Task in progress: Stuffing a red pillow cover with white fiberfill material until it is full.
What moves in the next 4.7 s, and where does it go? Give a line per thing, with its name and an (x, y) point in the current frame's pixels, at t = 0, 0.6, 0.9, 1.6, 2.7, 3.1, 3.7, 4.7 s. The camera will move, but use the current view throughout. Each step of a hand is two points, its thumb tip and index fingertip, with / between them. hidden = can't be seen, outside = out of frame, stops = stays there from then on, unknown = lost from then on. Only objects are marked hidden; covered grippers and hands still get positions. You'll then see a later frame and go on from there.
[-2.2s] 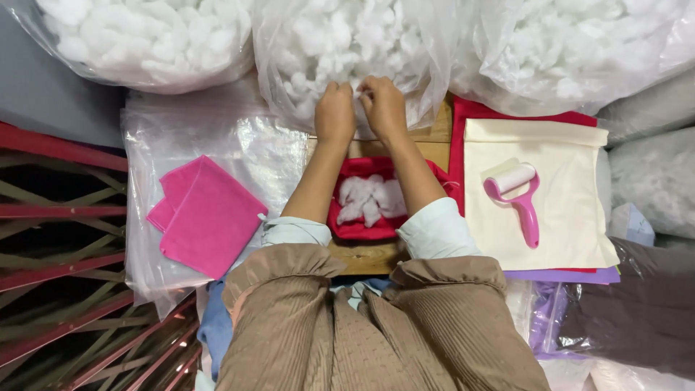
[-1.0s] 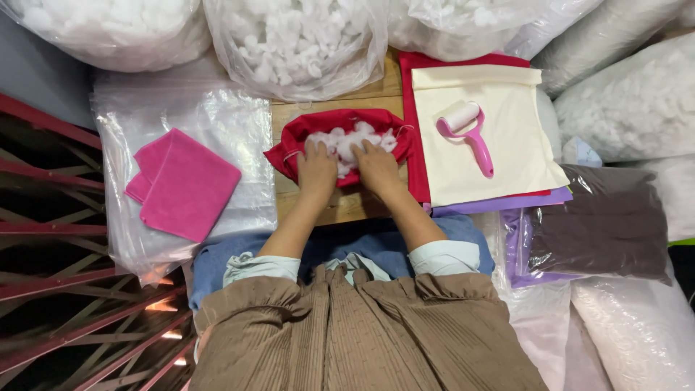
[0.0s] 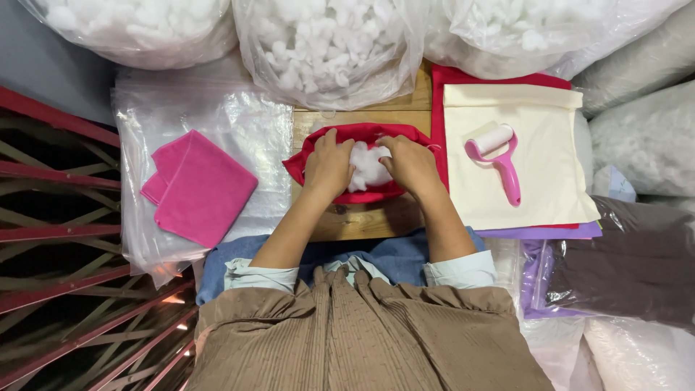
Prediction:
left hand: (352, 169)/(350, 144) (331, 105)/(323, 86) (327, 52)/(310, 18) (353, 99)/(349, 98) (324, 65)/(324, 46) (327, 64)/(329, 64) (342, 177)/(345, 165) (362, 184)/(363, 148)
right hand: (384, 160)/(380, 145) (366, 106)/(363, 86) (339, 62)/(352, 22) (379, 120)/(375, 107) (346, 82)/(343, 49) (356, 59)/(356, 57) (384, 167)/(376, 149) (380, 169)/(373, 140)

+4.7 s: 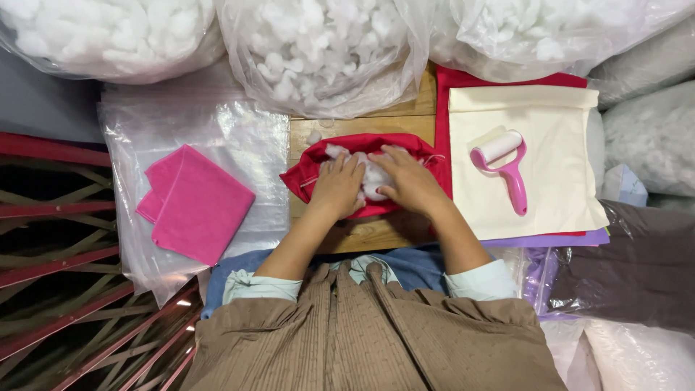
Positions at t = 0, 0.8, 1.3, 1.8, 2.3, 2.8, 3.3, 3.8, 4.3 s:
red pillow cover: (364, 175) (356, 181) (356, 181) (361, 172) (361, 172) (362, 168) (360, 137) (363, 156) (361, 176)
white fiberfill stuffing: (368, 175) (350, 171) (376, 166) (373, 171) (374, 173) (371, 171) (373, 161) (369, 164) (363, 174)
left hand: (362, 204)/(362, 165) (318, 45)/(318, 42) (361, 153)/(362, 151) (374, 197)/(357, 157) (350, 176)/(359, 157) (353, 181)/(365, 157) (361, 173)/(369, 140) (355, 191)/(357, 156) (339, 202)/(347, 174)
right hand: (380, 191)/(373, 160) (328, 41)/(328, 29) (377, 159)/(375, 147) (389, 177)/(386, 151) (393, 188)/(386, 155) (382, 189)/(368, 154) (377, 157)/(371, 135) (383, 170)/(379, 161) (390, 195)/(378, 164)

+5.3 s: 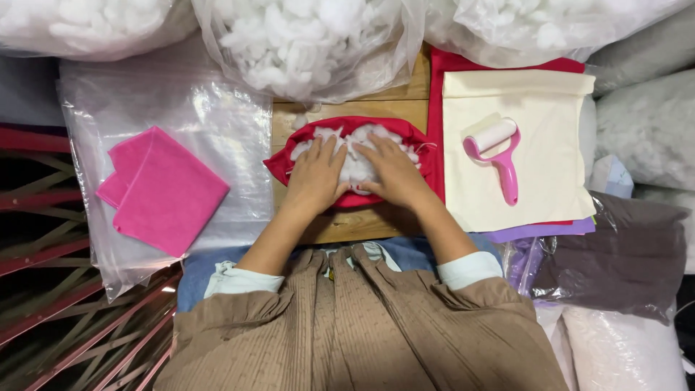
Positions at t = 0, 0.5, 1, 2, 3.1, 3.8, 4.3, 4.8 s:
white fiberfill stuffing: (355, 156) (357, 160) (355, 174) (353, 169) (360, 162) (349, 156) (353, 153) (351, 160)
left hand: (347, 187)/(344, 148) (352, 198)/(353, 161) (354, 184)/(352, 154) (346, 60)/(337, 70) (329, 155)/(331, 156) (338, 173)/(333, 161) (337, 139)/(337, 95) (303, 61)/(293, 12)
right hand: (360, 187)/(353, 146) (395, 172)/(375, 130) (375, 168)/(373, 153) (374, 63)/(365, 53) (399, 172)/(395, 157) (347, 147)/(341, 131) (360, 149)/(363, 132) (354, 74)/(368, 12)

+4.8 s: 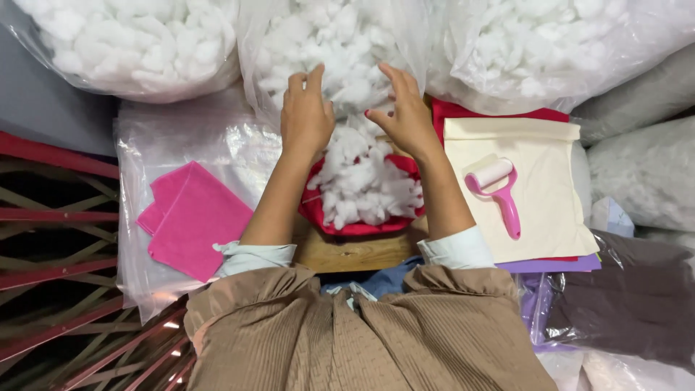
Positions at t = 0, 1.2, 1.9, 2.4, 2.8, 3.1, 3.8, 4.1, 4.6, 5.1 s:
white fiberfill stuffing: (365, 187) (363, 194) (367, 189) (367, 189) (367, 189) (383, 189) (357, 198) (353, 194) (365, 192) (374, 189)
left hand: (326, 104)/(320, 67) (363, 226)/(362, 193) (343, 117)/(344, 115) (350, 111)/(349, 115) (359, 134)/(361, 132) (377, 169)/(379, 148) (333, 227)/(342, 178) (330, 192)/(338, 170) (349, 198)/(355, 191) (366, 215)/(373, 181)
right hand: (369, 113)/(381, 67) (378, 202)/(376, 192) (357, 120)/(354, 110) (372, 127)/(370, 114) (373, 140)/(375, 139) (393, 157)/(396, 155) (355, 184)/(349, 165) (364, 205)/(350, 178) (381, 197)/(368, 188) (398, 211)/(383, 181)

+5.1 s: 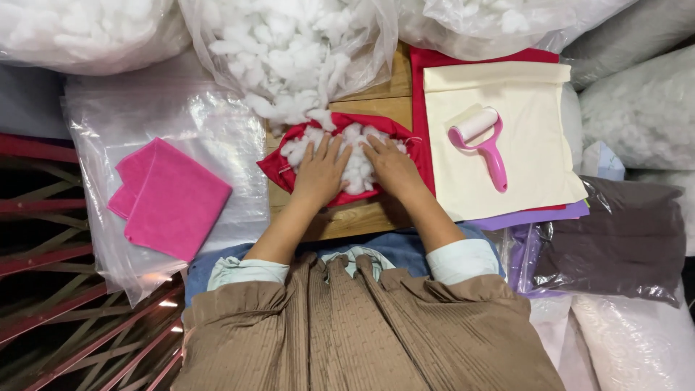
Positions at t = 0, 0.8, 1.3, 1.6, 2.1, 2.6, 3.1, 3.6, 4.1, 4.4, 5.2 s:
white fiberfill stuffing: (352, 155) (345, 159) (345, 160) (342, 161) (346, 163) (345, 164) (340, 166) (345, 160) (357, 164) (351, 167) (348, 170)
left hand: (346, 183)/(350, 148) (370, 190)/(361, 148) (369, 182)/(372, 157) (385, 192)/(393, 157) (331, 189)/(331, 155) (309, 196)/(309, 150) (318, 205)/(316, 148) (324, 196)/(327, 158) (339, 181)/(343, 156) (337, 178)/(342, 146) (338, 190)/(325, 151)
right hand: (379, 177)/(362, 146) (377, 180)/(362, 137) (403, 153)/(401, 140) (399, 163)/(394, 151) (365, 183)/(356, 155) (327, 186)/(314, 149) (338, 190)/(325, 148) (369, 178)/(358, 151) (384, 224)/(390, 143) (411, 244)/(377, 146) (384, 180)/(365, 141)

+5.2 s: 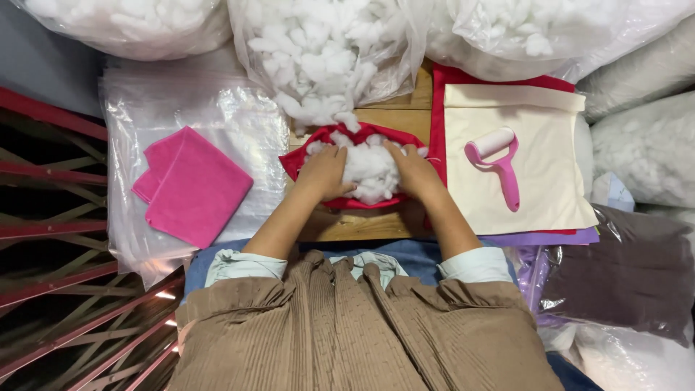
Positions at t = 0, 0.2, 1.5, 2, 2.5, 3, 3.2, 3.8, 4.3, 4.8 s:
white fiberfill stuffing: (366, 168) (363, 167) (358, 170) (351, 169) (347, 167) (350, 169) (350, 169) (360, 168) (358, 165) (352, 169)
left hand: (353, 188)/(343, 149) (363, 189)/(346, 149) (340, 172)/(343, 151) (325, 151)/(342, 137) (315, 157)/(324, 155) (311, 143)/(307, 109) (311, 128)/(315, 92) (326, 174)/(321, 172) (352, 175)/(350, 138) (318, 121)/(302, 107)
right hand: (400, 182)/(384, 142) (383, 190)/(374, 153) (374, 168)/(371, 143) (355, 154)/(351, 137) (368, 147)/(357, 135) (318, 131)/(313, 123) (324, 117)/(317, 112) (398, 155)/(389, 152) (365, 173)/(360, 144) (353, 123)/(341, 111)

